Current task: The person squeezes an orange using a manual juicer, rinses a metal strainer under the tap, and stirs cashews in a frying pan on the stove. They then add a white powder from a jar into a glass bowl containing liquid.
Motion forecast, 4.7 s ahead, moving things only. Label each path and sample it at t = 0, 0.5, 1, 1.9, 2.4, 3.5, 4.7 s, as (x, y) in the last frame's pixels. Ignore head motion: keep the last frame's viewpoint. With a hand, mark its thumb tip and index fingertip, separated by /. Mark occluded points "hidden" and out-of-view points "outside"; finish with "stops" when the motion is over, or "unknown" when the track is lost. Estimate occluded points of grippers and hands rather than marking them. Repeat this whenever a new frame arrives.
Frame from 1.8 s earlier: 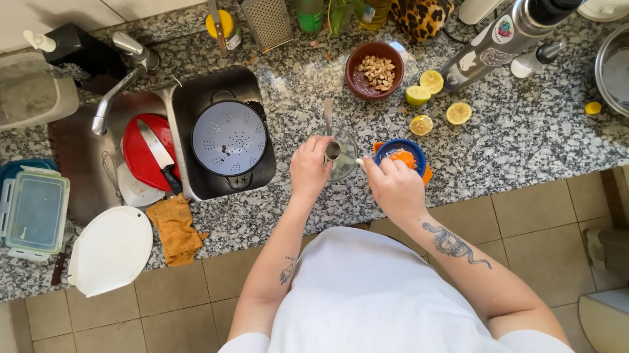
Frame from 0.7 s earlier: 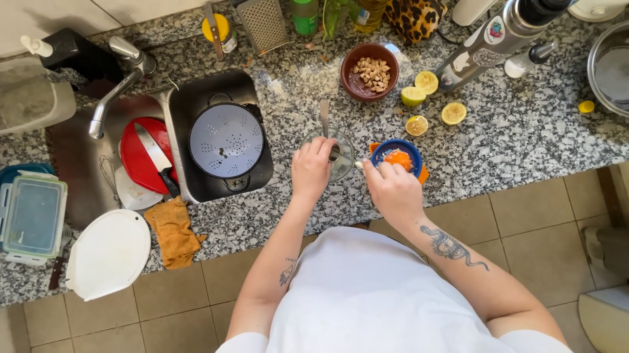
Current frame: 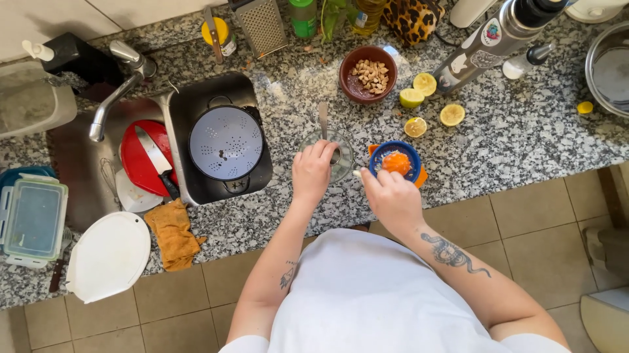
small metal cup: (335, 155) (335, 156) (215, 167) hidden hidden hidden hidden
cream-handled table knife: (357, 174) (359, 175) (453, 156) (440, 152) stops
left hand: (323, 161)/(334, 146) (323, 162)/(334, 147) (230, 161)/(213, 155) (333, 27)/(333, 21) (444, 153)/(447, 146) outside outside
right hand: (367, 182)/(365, 173) (370, 185)/(367, 176) (455, 161)/(453, 154) (489, 233)/(499, 231) (402, 326)/(397, 331) outside outside

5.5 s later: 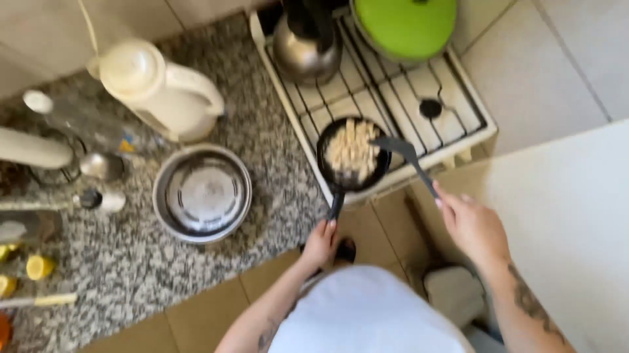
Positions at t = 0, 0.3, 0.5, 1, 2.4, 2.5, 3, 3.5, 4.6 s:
dark gray slotted spatula: (420, 171) (437, 170) (422, 161) (423, 145) (360, 120) (358, 121) (358, 128) (357, 117) (355, 111)
small black frying pan: (353, 154) (356, 154) (356, 132) (361, 134) (354, 132) stops
left hand: (334, 223)/(333, 230) (336, 220)/(340, 232) (346, 201)/(346, 209) (343, 199)/(348, 208) (343, 199)/(350, 208) (344, 198)/(349, 207) (343, 198)/(349, 208) (339, 197)/(344, 207) (337, 196)/(341, 207)
right hand: (442, 207)/(434, 193) (449, 206)/(443, 193) (434, 190)/(428, 176) (440, 173)/(446, 157) (416, 133)/(413, 141) (417, 136)/(412, 142) (420, 137)/(409, 142) (421, 114)/(388, 114) (403, 109)/(385, 109)

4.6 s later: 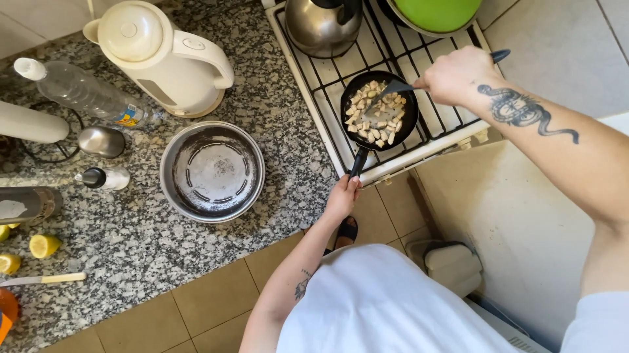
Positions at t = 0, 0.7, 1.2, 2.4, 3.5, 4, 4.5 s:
dark gray slotted spatula: (419, 85) (419, 88) (443, 123) (429, 140) (409, 129) (410, 118) (419, 112)
right hand: (441, 84)/(417, 84) (440, 87)/(418, 88) (463, 131)/(442, 124) (445, 157)/(430, 142) (420, 140)/(403, 128) (420, 126)/(412, 121) (435, 122)/(418, 115)

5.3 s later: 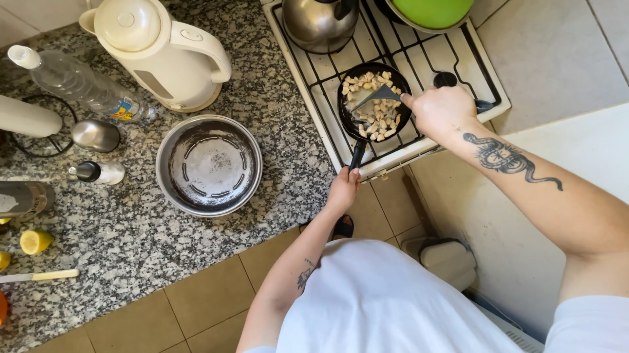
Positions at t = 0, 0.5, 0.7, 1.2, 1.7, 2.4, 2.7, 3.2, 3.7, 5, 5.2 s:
dark gray slotted spatula: (408, 99) (410, 109) (413, 109) (415, 91) (411, 86) (410, 101) (426, 84) (438, 88) (436, 82) (423, 87) (439, 87)
right hand: (423, 108)/(408, 104) (420, 117)/(414, 115) (427, 119)/(415, 114) (428, 100)/(414, 97) (426, 93)/(411, 92) (428, 112)/(411, 106) (436, 96)/(420, 90) (449, 100)/(434, 95) (462, 89)/(435, 81) (436, 97)/(424, 97) (458, 86)/(435, 85)

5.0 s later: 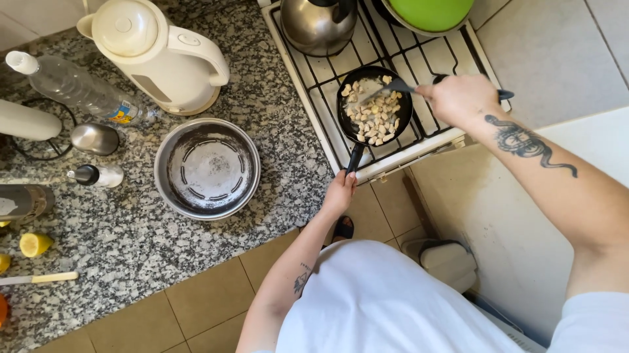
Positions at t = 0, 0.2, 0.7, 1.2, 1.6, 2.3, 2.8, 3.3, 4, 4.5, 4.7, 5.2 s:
dark gray slotted spatula: (421, 90) (437, 91) (436, 134) (440, 139) (450, 125) (442, 109) (435, 103) (433, 126) (427, 140) (439, 129) (435, 129) (426, 126)
right hand: (434, 100)/(422, 101) (455, 90)/(433, 89) (470, 147)/(433, 131) (459, 152)/(440, 143) (475, 140)/(451, 124) (471, 107)/(437, 106) (454, 100)/(433, 101) (445, 134)/(431, 133) (443, 154)/(428, 144) (455, 139)/(439, 134) (451, 138)/(437, 134) (442, 141)/(429, 130)

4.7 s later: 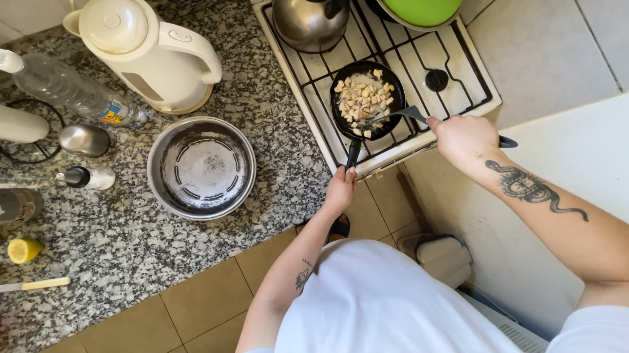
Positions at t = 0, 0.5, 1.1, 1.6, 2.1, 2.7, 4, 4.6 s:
dark gray slotted spatula: (429, 122) (421, 119) (444, 93) (438, 96) (437, 100) (427, 108) (415, 119) (401, 107)
right hand: (446, 130)/(431, 127) (437, 134)/(424, 123) (455, 106)/(442, 96) (448, 105)/(436, 98) (463, 113)/(434, 98) (440, 119)/(425, 110) (429, 131)/(416, 123) (412, 114)/(417, 123)

